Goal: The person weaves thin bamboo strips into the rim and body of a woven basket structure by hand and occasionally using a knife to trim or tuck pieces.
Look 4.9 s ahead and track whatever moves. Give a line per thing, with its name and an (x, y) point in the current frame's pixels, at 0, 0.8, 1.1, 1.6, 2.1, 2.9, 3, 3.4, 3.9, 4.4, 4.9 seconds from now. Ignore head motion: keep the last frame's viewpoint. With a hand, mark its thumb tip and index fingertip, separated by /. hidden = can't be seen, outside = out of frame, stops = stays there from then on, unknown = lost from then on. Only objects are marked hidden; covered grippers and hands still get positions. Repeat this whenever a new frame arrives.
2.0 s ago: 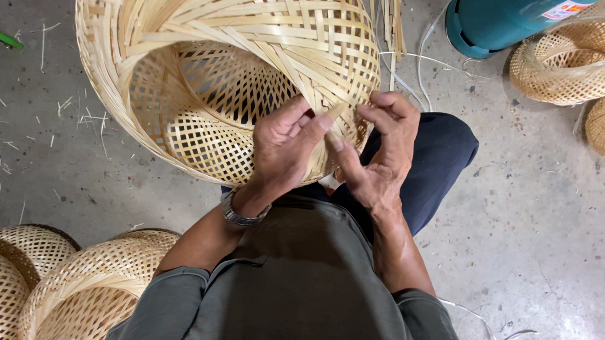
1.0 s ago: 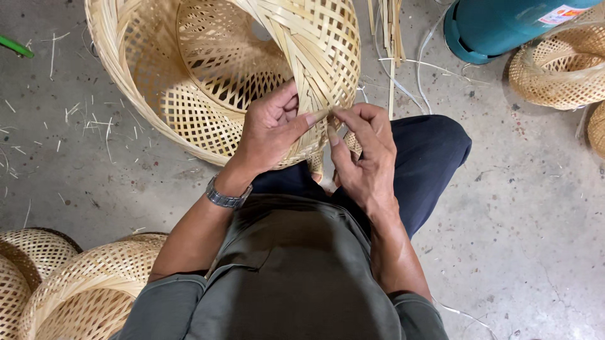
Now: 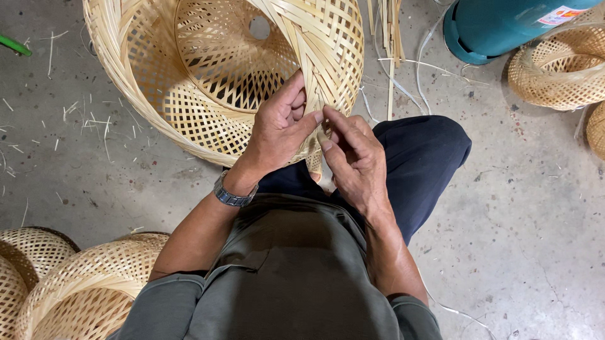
left hand: (320, 114)/(316, 63) (324, 119)/(314, 64) (325, 118)/(317, 66) (330, 118)/(321, 68) (330, 121)/(324, 74) (327, 124)/(324, 77) (328, 124)/(325, 76) (328, 121)/(326, 76) (328, 120)/(321, 75) (314, 124)/(322, 84) (315, 124)/(323, 83)
right hand: (324, 144)/(326, 111) (323, 153)/(331, 110) (321, 158)/(336, 111) (319, 164)/(339, 112) (329, 153)/(336, 109) (322, 153)/(329, 113) (324, 151)/(330, 113) (322, 151)/(327, 109) (329, 144)/(329, 105) (334, 142)/(333, 111) (331, 134)/(347, 109)

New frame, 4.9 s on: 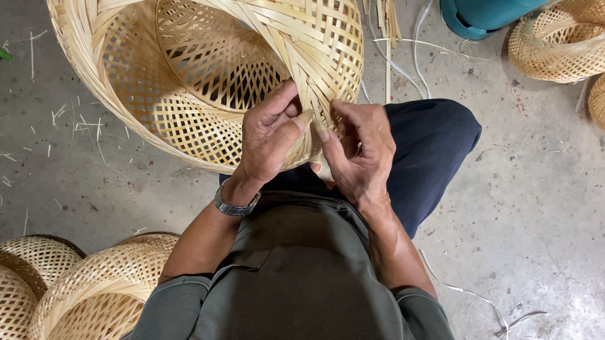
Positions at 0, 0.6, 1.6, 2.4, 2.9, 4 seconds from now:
left hand: (303, 120)/(308, 76) (309, 118)/(305, 74) (303, 116)/(304, 73) (306, 125)/(313, 89) (308, 124)/(317, 93) (309, 129)/(316, 106)
right hand: (320, 129)/(335, 103) (326, 130)/(331, 107) (320, 145)/(319, 118) (317, 130)/(330, 122) (317, 129)/(326, 120) (313, 141)/(318, 131)

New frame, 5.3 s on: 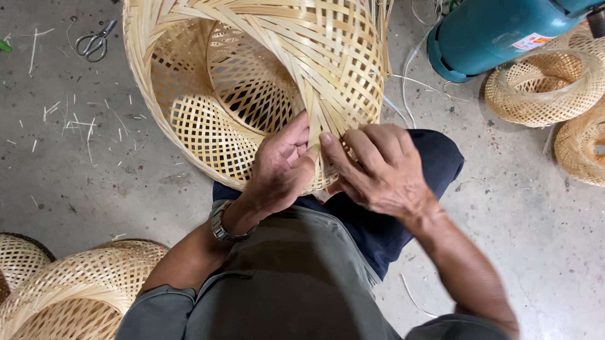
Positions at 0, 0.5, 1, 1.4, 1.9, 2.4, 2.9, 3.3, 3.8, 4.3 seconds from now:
large woven bamboo basket: (253, 77) (260, 76) (264, 78) (282, 86) (283, 92) (282, 92) (279, 87) (284, 87) (281, 88) (279, 90)
left hand: (313, 155)/(332, 111) (312, 163)/(331, 104) (320, 164)/(333, 106) (321, 172)/(340, 123) (306, 169)/(342, 119) (315, 169)/(346, 116) (332, 148)/(351, 114) (332, 139)/(353, 125) (330, 132)/(350, 123) (327, 155)/(345, 121)
right hand: (323, 180)/(321, 135) (333, 174)/(328, 142) (352, 175)/(333, 148) (368, 175)/(335, 156) (345, 176)/(332, 148) (339, 177)/(334, 151) (343, 167)/(350, 153) (349, 160)/(365, 152) (348, 161)/(364, 150) (344, 158)/(360, 147)

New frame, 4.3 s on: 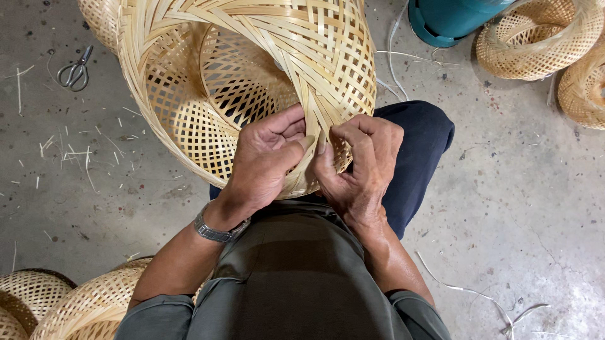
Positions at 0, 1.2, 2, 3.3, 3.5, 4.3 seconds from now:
left hand: (308, 143)/(321, 105) (314, 145)/(323, 105) (310, 145)/(321, 103) (317, 144)/(330, 104) (315, 143)/(329, 105) (304, 151)/(301, 100)
right hand: (325, 143)/(338, 129) (335, 146)/(338, 124) (324, 159)/(327, 145) (325, 170)/(329, 143) (327, 169)/(326, 144) (323, 173)/(317, 153)

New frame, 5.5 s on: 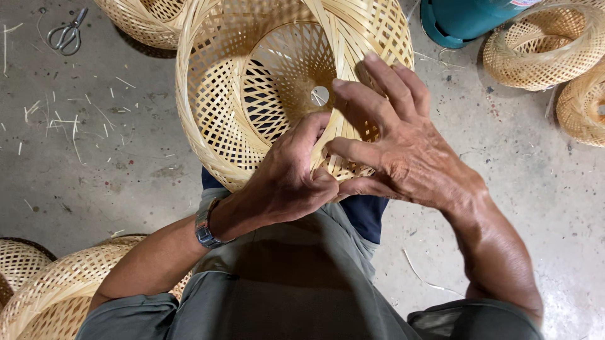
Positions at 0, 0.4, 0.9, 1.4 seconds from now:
left hand: (320, 168)/(333, 118) (325, 174)/(333, 135) (324, 163)/(352, 125) (341, 162)/(359, 118)
right hand: (335, 196)/(334, 156) (339, 198)/(331, 174) (341, 182)/(333, 155) (336, 180)/(347, 156)

